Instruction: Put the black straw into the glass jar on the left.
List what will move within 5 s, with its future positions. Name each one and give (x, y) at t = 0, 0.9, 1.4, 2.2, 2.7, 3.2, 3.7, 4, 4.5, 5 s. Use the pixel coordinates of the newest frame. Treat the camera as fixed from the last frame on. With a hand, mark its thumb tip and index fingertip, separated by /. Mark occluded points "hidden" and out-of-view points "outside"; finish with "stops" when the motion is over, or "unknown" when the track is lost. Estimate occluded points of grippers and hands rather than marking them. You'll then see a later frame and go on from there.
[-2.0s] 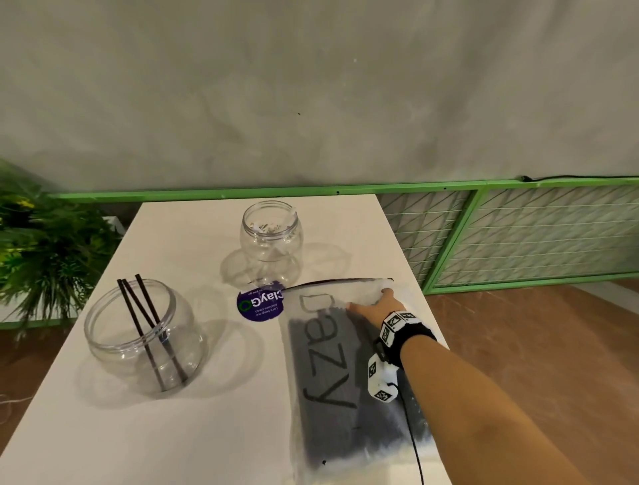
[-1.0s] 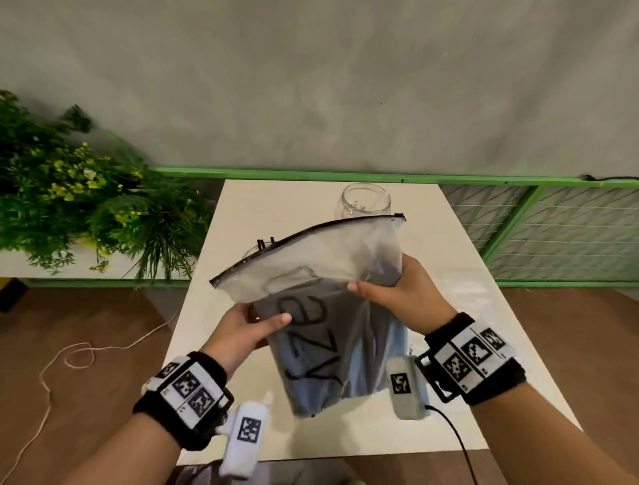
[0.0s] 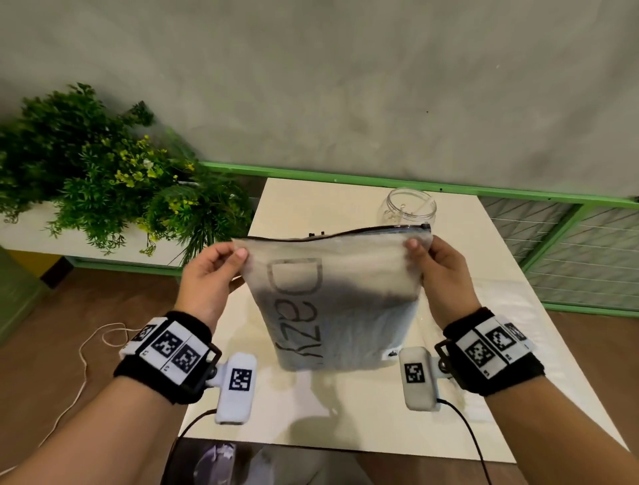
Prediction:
frosted zip bag printed Dazy: (334, 298) (327, 292) (365, 297) (345, 288) (358, 294) (357, 303) (351, 314) (350, 327) (355, 336) (351, 338)
bundle of black straws: hidden hidden hidden hidden hidden hidden hidden (331, 283) (340, 293) (345, 300)
left hand: (242, 249)/(245, 248) (237, 213)/(230, 198) (427, 226)/(418, 222) (259, 221)/(258, 221) (364, 255)/(362, 223) (323, 255)/(320, 258) (321, 265)/(333, 250) (342, 295)/(325, 232) (345, 295)/(321, 238) (341, 301)/(332, 255)
right hand: (412, 237)/(406, 240) (428, 231)/(425, 233) (422, 229)/(423, 231) (445, 220)/(442, 222) (430, 217)/(428, 222) (415, 224)/(413, 224) (359, 273)/(377, 281) (368, 299)/(361, 293) (399, 296)/(351, 292) (384, 321)/(369, 307)

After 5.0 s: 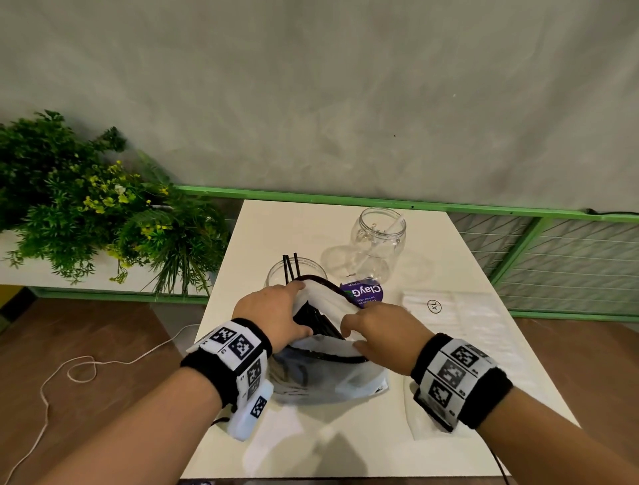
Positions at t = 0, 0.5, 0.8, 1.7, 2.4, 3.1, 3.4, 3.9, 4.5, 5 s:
frosted zip bag printed Dazy: (324, 360) (329, 366) (328, 370) (319, 366) (315, 376) (318, 372) (317, 365) (320, 375) (326, 361) (325, 349)
bundle of black straws: (318, 322) (333, 339) (328, 338) (313, 335) (317, 339) (319, 334) (324, 327) (317, 332) (328, 319) (327, 312)
left hand: (313, 323)/(304, 277) (327, 320)/(315, 311) (315, 318)/(321, 315) (299, 306)/(298, 303) (291, 317)/(302, 302) (317, 317)/(313, 303) (286, 334)/(290, 323) (302, 320)/(305, 318) (317, 356)/(293, 296) (299, 331)/(294, 311)
right hand: (356, 340)/(341, 327) (379, 334)/(349, 305) (347, 373)/(334, 317) (353, 341)/(353, 325) (323, 361)/(319, 313) (330, 340)/(314, 312) (338, 326)/(329, 311) (312, 345)/(304, 316) (333, 329)/(339, 303) (350, 304)/(342, 291)

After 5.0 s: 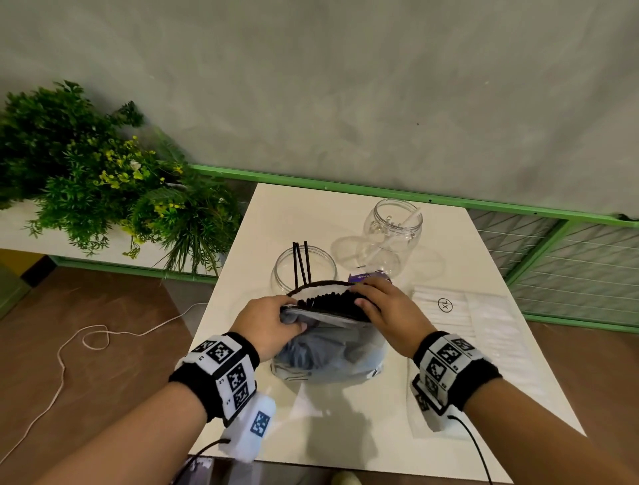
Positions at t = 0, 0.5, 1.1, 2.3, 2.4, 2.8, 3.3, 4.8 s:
frosted zip bag printed Dazy: (329, 342) (333, 344) (331, 346) (332, 358) (330, 362) (329, 364) (322, 365) (312, 360)
bundle of black straws: (334, 304) (338, 306) (336, 306) (325, 313) (328, 318) (330, 317) (333, 315) (321, 314)
left hand: (305, 321)/(301, 301) (316, 347)/(304, 302) (310, 324)/(313, 313) (304, 328)/(314, 297) (302, 329)/(306, 303) (302, 337)/(296, 301) (279, 336)/(301, 301) (307, 353)/(285, 308)
right hand: (358, 298)/(351, 283) (356, 310)/(347, 280) (329, 323)/(332, 284) (325, 318)/(329, 292) (332, 312)/(335, 290) (342, 317)/(364, 272) (341, 347)/(346, 333) (341, 374)/(338, 357)

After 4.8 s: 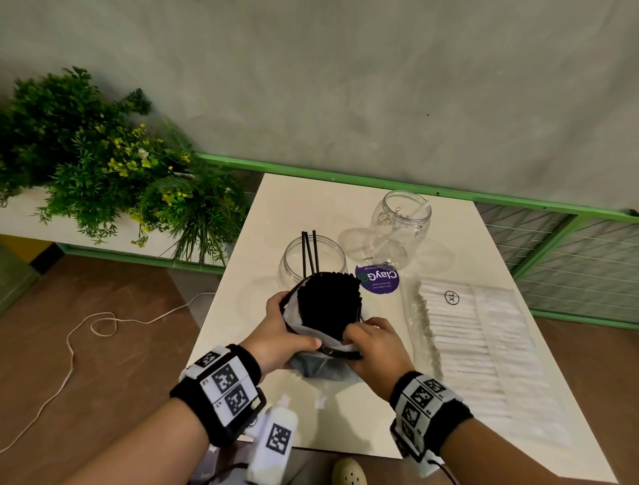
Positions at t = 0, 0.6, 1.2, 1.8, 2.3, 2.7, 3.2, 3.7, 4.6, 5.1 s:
frosted zip bag printed Dazy: (321, 348) (331, 357) (326, 357) (344, 345) (339, 343) (325, 350) (321, 352) (334, 349) stops
bundle of black straws: (330, 303) (337, 302) (336, 299) (344, 295) (344, 295) (340, 294) (338, 293) (341, 299) (337, 294) (338, 295)
left hand: (316, 340)/(295, 296) (319, 342)/(306, 283) (318, 347)/(317, 297) (323, 329)/(313, 283) (318, 329)/(310, 284) (310, 335)/(308, 290) (305, 337)/(304, 296) (308, 330)/(311, 314) (304, 331)/(310, 324) (300, 331)/(305, 321)
right hand: (349, 362)/(347, 345) (344, 345)/(341, 318) (332, 343)/(333, 326) (392, 288)/(382, 270) (388, 305)/(379, 292) (329, 335)/(329, 311) (325, 333)/(325, 318) (371, 299)/(369, 269) (357, 281)/(359, 265) (374, 293)/(373, 273)

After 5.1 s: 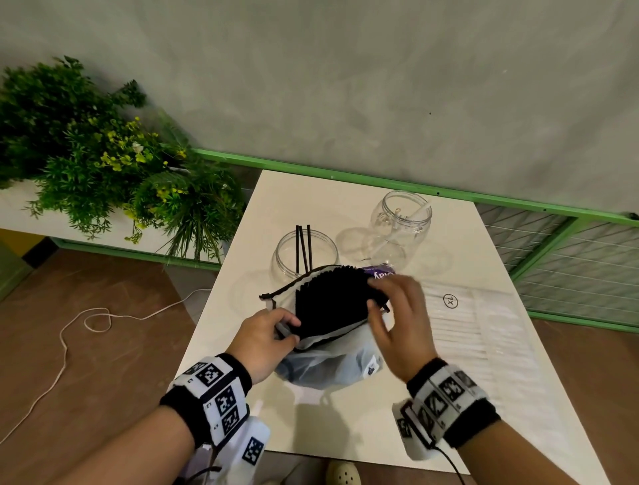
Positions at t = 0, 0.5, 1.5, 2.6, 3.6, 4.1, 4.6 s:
frosted zip bag printed Dazy: (327, 352) (316, 353) (311, 356) (330, 357) (310, 365) (307, 367) (329, 363)
left hand: (295, 336)/(301, 326) (307, 342)/(310, 321) (299, 351)/(312, 325) (315, 340)/(306, 327) (297, 352)/(308, 313) (282, 351)/(308, 311) (284, 345)/(314, 324)
right hand: (372, 300)/(371, 279) (336, 373)/(332, 350) (319, 347)/(320, 322) (358, 305)/(365, 277) (318, 356)/(321, 329) (314, 359)/(320, 339) (363, 319)/(374, 274)

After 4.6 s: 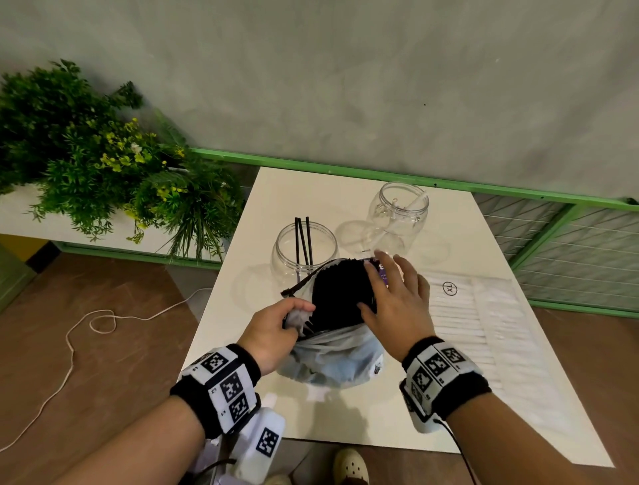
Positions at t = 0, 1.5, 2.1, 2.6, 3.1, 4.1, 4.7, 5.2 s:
frosted zip bag printed Dazy: (332, 348) (320, 344) (318, 347) (316, 344) (317, 344) (330, 348) (333, 341) (340, 351)
bundle of black straws: (341, 294) (348, 290) (345, 289) (346, 286) (350, 285) (353, 296) (363, 293) (366, 304)
left hand: (286, 332)/(315, 310) (322, 338)/(317, 316) (301, 340)/(322, 325) (310, 326)/(327, 308) (317, 311)/(321, 315) (307, 332)/(320, 321) (313, 337)/(315, 330) (299, 331)/(328, 294)
right hand: (363, 306)/(373, 261) (340, 348)/(335, 339) (328, 340)/(339, 299) (332, 333)/(330, 303) (332, 325)/(329, 280) (334, 332)/(378, 275) (363, 327)/(376, 308) (367, 333)/(380, 311)

